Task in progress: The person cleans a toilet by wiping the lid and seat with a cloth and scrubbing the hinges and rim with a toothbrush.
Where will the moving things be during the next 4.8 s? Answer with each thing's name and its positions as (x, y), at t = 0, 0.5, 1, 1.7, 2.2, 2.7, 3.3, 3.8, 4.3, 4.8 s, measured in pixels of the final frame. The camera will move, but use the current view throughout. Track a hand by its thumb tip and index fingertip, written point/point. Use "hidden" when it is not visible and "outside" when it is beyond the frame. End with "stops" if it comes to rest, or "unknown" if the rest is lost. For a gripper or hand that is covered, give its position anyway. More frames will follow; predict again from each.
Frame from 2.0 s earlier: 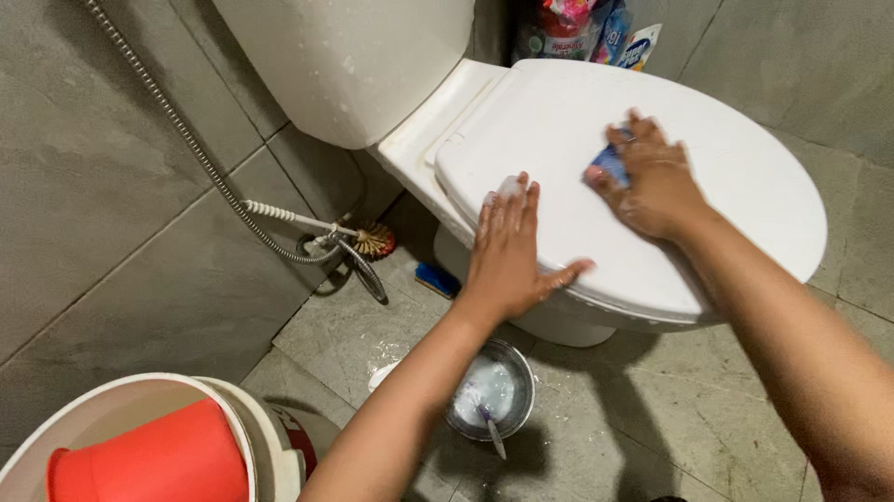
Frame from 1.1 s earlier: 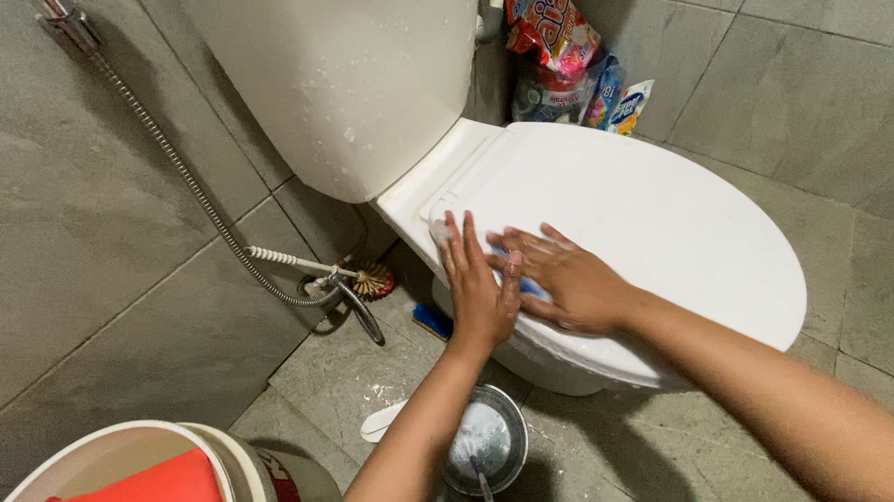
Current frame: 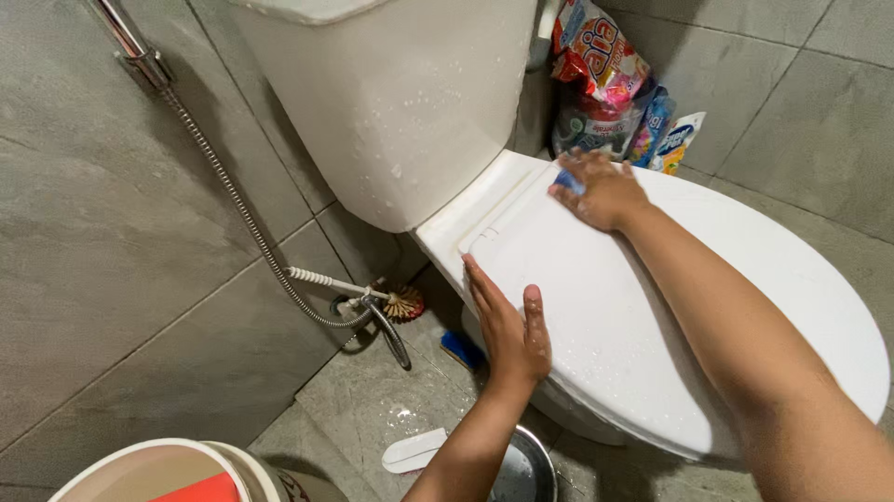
blue cloth: (570, 181) (549, 311) (692, 245) (860, 358) outside outside (703, 4) (537, 171) (452, 317) (475, 492)
white toilet lid: (670, 304) (670, 304) (670, 304) (670, 304) (678, 303) (747, 255) (549, 118) (479, 75) (453, 50) (482, 208)
left hand: (534, 290)/(465, 261) (535, 289)/(470, 253) (582, 316)/(573, 269) (728, 457)/(727, 410) (737, 455)/(759, 451) (785, 396)/(847, 388) (523, 93)/(576, 28) (371, 92)/(374, 9) (412, 179)/(418, 124) (472, 338)/(466, 315)
right hand: (545, 193)/(554, 160) (537, 329)/(509, 278) (671, 254)/(687, 214) (843, 366)/(834, 333) outside/(871, 330) outside outside (541, 171)/(543, 155) (467, 348)/(463, 304) (486, 501)/(478, 468)

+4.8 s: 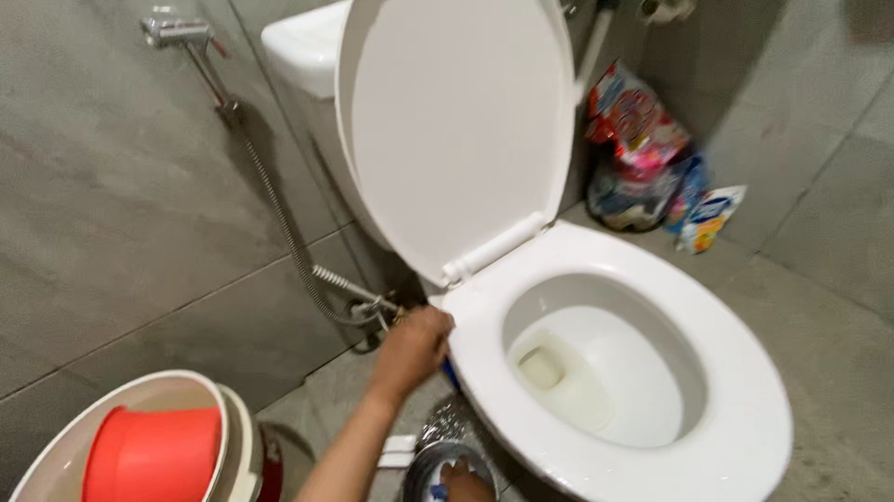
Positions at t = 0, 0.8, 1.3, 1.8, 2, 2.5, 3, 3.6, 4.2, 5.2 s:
blue cloth: (439, 489) (451, 495) (458, 497) (433, 363) (447, 251) (567, 107) (395, 110) (371, 93) (520, 19) (403, 186)
white toilet lid: (455, 125) (455, 125) (455, 125) (455, 125) (455, 125) (470, 105) (461, 89) stops
left hand: (446, 335)/(446, 315) outside/(457, 487) (448, 501)/(447, 485) (416, 361)/(422, 339) (420, 239)/(425, 218) (368, 93)/(355, 11) (346, 49)/(352, 15) (347, 52)/(348, 22) (357, 55)/(352, 26) (363, 64)/(350, 25)
right hand: (446, 500)/(448, 469) outside/(462, 486) (450, 501)/(452, 489) (438, 368)/(435, 364) (445, 230)/(434, 232) (553, 91)/(569, 108) (395, 116)/(377, 77) (369, 88)/(356, 49) (503, 17)/(536, 16) (402, 202)/(403, 172)

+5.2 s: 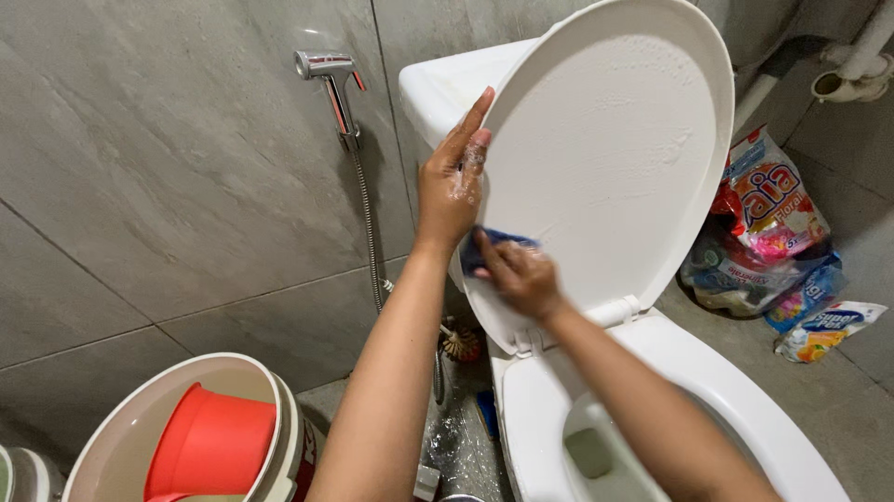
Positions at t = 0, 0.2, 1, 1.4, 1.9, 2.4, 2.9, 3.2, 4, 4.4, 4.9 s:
blue cloth: (492, 245) (655, 180) (664, 216) (504, 296) (680, 212) (504, 134) (516, 329) (504, 307) (484, 323) (481, 322) (463, 263)
left hand: (490, 137)/(487, 94) (489, 139)/(489, 97) (496, 144)/(491, 95) (507, 153)/(491, 95) (503, 152)/(490, 92) (488, 139)/(495, 101) (495, 143)/(493, 104) (491, 141)/(490, 101) (488, 140)/(490, 105) stops
right hand: (486, 261)/(496, 230) (650, 187)/(680, 165) (661, 215)/(699, 195) (498, 324)/(486, 294) (649, 219)/(687, 212) (513, 163)/(512, 135) (520, 349)/(510, 331) (511, 325)/(497, 313) (487, 335)/(491, 324) (485, 337)/(486, 324) (466, 290)/(474, 278)

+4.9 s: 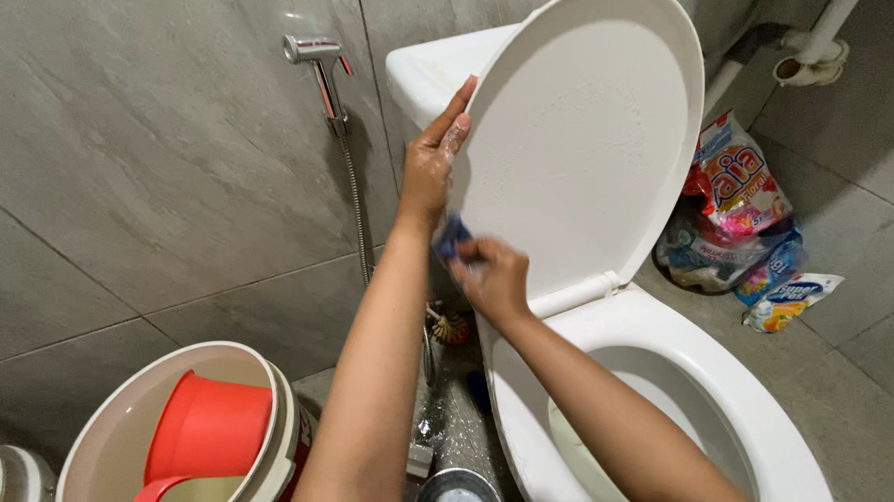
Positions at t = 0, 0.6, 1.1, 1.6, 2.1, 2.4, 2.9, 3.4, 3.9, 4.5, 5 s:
blue cloth: (451, 240) (469, 283) (483, 303) (452, 210) (480, 304) (464, 270) (458, 264) (468, 288) (451, 237) (450, 271) (453, 272)
left hand: (468, 117)/(472, 81) (471, 118)/(476, 85) (471, 121)/(476, 86) (470, 119)/(474, 85) (469, 121)/(473, 87) (469, 122)/(474, 86) (466, 123)/(470, 87) (463, 123)/(466, 87) (466, 125)/(470, 85) (461, 122)/(467, 83) (407, 101)/(468, 86)
right hand: (455, 267)/(462, 254) (470, 301)/(480, 290) (486, 325)/(494, 315) (451, 238)/(461, 229) (486, 326)/(495, 316) (464, 292)/(475, 284) (456, 285)/(469, 278) (470, 308)/(479, 291) (450, 257)/(454, 238) (447, 273)/(453, 265) (450, 275)/(457, 266)

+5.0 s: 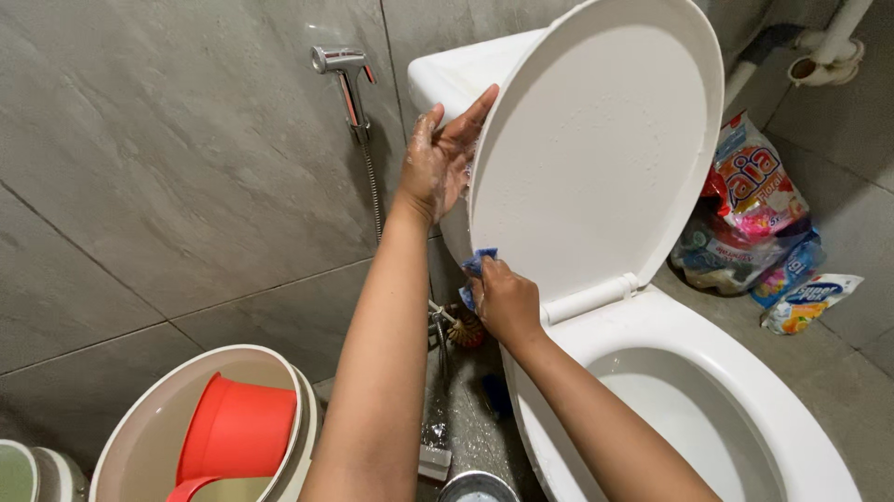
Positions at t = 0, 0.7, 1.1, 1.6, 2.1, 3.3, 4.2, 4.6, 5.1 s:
blue cloth: (476, 273) (499, 102) (466, 216) (530, 61) (469, 205) (494, 103) (533, 47) (540, 51) (561, 32)
white toilet lid: (595, 156) (595, 153) (595, 150) (599, 154) (601, 155) (600, 162) (608, 156) (619, 155) (606, 159)
left hand: (437, 107)/(495, 92) (438, 113)/(496, 87) (434, 115)/(490, 87) (446, 120)/(492, 91) (448, 117)/(484, 122) (493, 166)/(485, 109) (508, 162)/(491, 105) (518, 150)/(505, 92) (510, 133)/(507, 93)
right hand: (473, 277)/(480, 268) (507, 68)/(519, 97) (458, 203)/(476, 212) (546, 11)/(549, 60) (465, 191)/(481, 200) (506, 65)/(521, 111) (557, 7)/(566, 44) (568, 13)/(567, 43) outside/(598, 29)

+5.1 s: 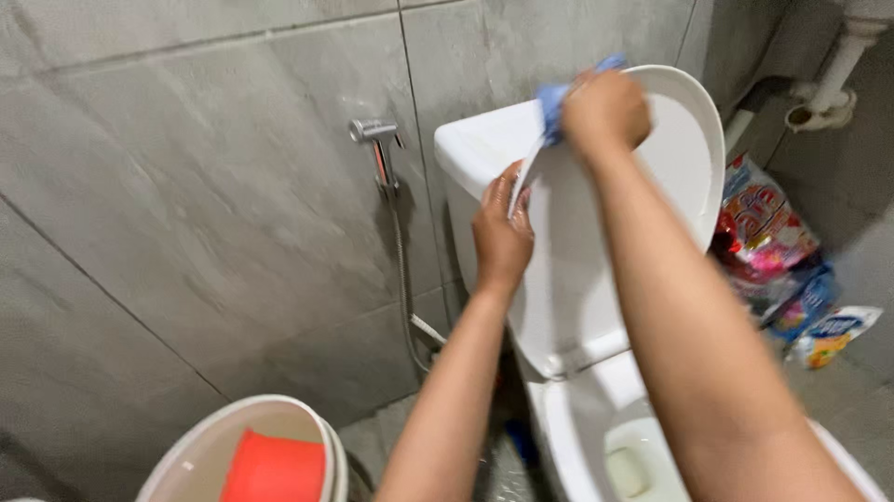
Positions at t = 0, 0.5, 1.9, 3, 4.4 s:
blue cloth: (562, 103) (591, 121) (614, 82) (636, 88) (527, 125)
left hand: (524, 195)/(520, 162) (520, 198)/(517, 164) (529, 196)/(482, 164) (527, 198)/(483, 150) (538, 206)/(488, 164)
right hand: (586, 71)/(594, 100) (604, 103)/(614, 101) (635, 77)/(626, 67) (656, 77)/(646, 76) (544, 115)/(539, 114)

